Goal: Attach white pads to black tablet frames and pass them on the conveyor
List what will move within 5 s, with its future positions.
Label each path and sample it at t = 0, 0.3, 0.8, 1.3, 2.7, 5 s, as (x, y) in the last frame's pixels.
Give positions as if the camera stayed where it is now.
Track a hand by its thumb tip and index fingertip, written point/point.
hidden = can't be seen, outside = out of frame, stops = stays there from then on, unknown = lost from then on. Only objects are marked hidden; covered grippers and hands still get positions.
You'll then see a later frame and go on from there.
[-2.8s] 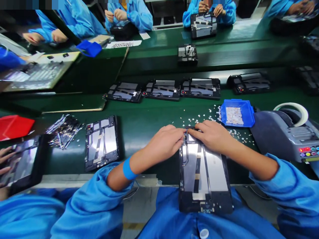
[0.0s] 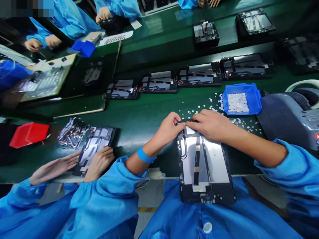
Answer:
black tablet frame: (204, 163) (204, 163) (203, 161) (205, 162) (102, 151) (106, 149)
black tablet frame: (200, 75) (200, 75) (200, 75) (198, 69) (226, 136) (201, 163)
black tablet frame: (245, 66) (245, 66) (245, 66) (245, 66) (245, 66) (204, 60)
left hand: (182, 125)/(181, 123) (184, 124)/(183, 122) (182, 145)/(177, 129) (183, 155)/(183, 139) (82, 137)/(83, 144) (157, 121)/(156, 112)

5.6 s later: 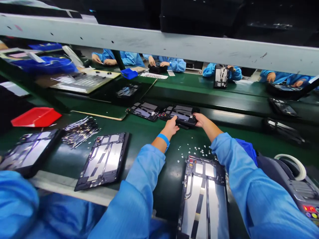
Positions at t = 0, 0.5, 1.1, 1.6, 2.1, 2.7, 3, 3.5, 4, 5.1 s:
black tablet frame: (205, 200) (205, 200) (208, 210) stops
black tablet frame: (181, 116) (173, 123) (161, 189) (164, 189) stops
black tablet frame: (174, 117) (174, 132) (159, 195) hidden hidden hidden hidden hidden hidden hidden
left hand: (177, 115)/(174, 119) (166, 122)/(164, 118) (158, 179)/(156, 164) (191, 165)/(193, 162) (192, 163)/(194, 166) (193, 167)/(194, 167) (190, 168)/(192, 167) (192, 171)/(194, 174) (193, 167)/(189, 167) (192, 170)/(190, 168)
right hand: (189, 112)/(189, 115) (203, 119)/(205, 120) (222, 163)/(218, 156) (209, 172)/(204, 168) (200, 164)/(193, 165) (197, 168)/(197, 169) (198, 171)/(195, 173) (199, 170)/(197, 173) (237, 157)/(234, 157) (232, 154)/(229, 157)

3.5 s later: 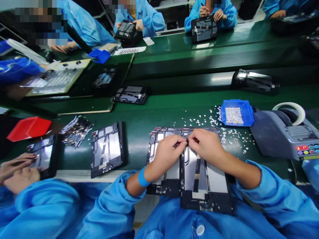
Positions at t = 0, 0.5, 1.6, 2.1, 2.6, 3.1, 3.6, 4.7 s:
left hand: (184, 143)/(186, 144) (184, 139)/(181, 139) (184, 141)/(181, 140) (178, 140)/(183, 135) (179, 140)/(186, 134) (179, 141)/(186, 135) (178, 139)/(186, 135) (176, 138)/(185, 135)
right hand: (191, 140)/(189, 143) (229, 119)/(226, 119) (223, 118)/(221, 121) (193, 132)/(194, 137) (192, 130)/(196, 138) (192, 132)/(194, 138) (193, 135)/(190, 136) (196, 142)/(187, 138)

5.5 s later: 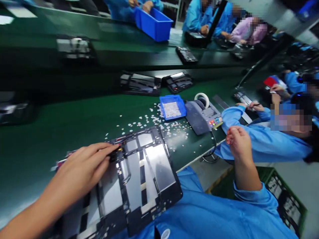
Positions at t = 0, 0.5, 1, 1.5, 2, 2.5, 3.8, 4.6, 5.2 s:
left hand: (108, 158)/(122, 146) (104, 158)/(113, 150) (113, 143)/(114, 141) (115, 159)/(118, 159) (116, 150)/(121, 148) (121, 144)/(122, 149) (122, 145)/(123, 148) (125, 147)/(122, 145) (123, 183)/(121, 162)
right hand: (230, 129)/(230, 132) (214, 133)/(215, 137) (112, 145)/(110, 150) (135, 143)/(127, 143) (139, 145)/(129, 143) (138, 144)/(131, 143) (139, 144)/(130, 143) (139, 144)/(132, 143) (165, 156)/(163, 148)

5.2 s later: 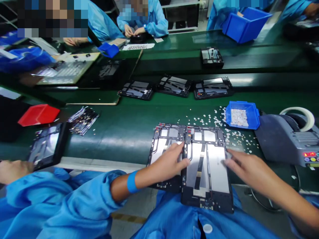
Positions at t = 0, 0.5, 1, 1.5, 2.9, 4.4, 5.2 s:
black tablet frame: (206, 167) (120, 122) (116, 134) stops
black tablet frame: (213, 88) (211, 87) (215, 82) (212, 164) (207, 165) stops
left hand: (188, 158)/(188, 142) (118, 116)/(116, 110) (126, 119)/(122, 111) (191, 149)/(189, 148) (188, 131)/(190, 131) (189, 135)/(192, 136) (188, 134)/(187, 134)
right hand: (226, 157)/(222, 149) (221, 89)/(222, 90) (232, 72)/(232, 78) (255, 215)/(223, 199) (199, 126)/(194, 127) (197, 132)/(196, 136) (196, 133)/(195, 136)

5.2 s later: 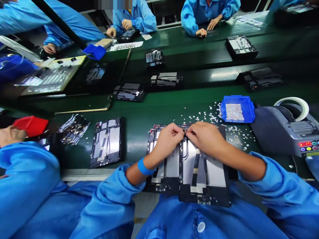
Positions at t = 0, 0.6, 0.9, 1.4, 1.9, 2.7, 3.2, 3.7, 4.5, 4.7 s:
left hand: (182, 135)/(181, 134) (183, 136)/(182, 136) (181, 134)/(181, 134) (177, 134)/(181, 130) (178, 135)/(183, 129) (176, 132)/(184, 130) (190, 127)/(185, 129) (190, 127)/(184, 126) (177, 129)/(177, 129) (180, 131)/(181, 130)
right hand: (190, 132)/(190, 135) (195, 129)/(194, 132) (234, 111)/(232, 114) (190, 126)/(193, 132) (190, 127)/(194, 132) (193, 136)/(185, 134) outside (307, 156)/(309, 163) (199, 131)/(193, 129) (198, 130)/(191, 128)

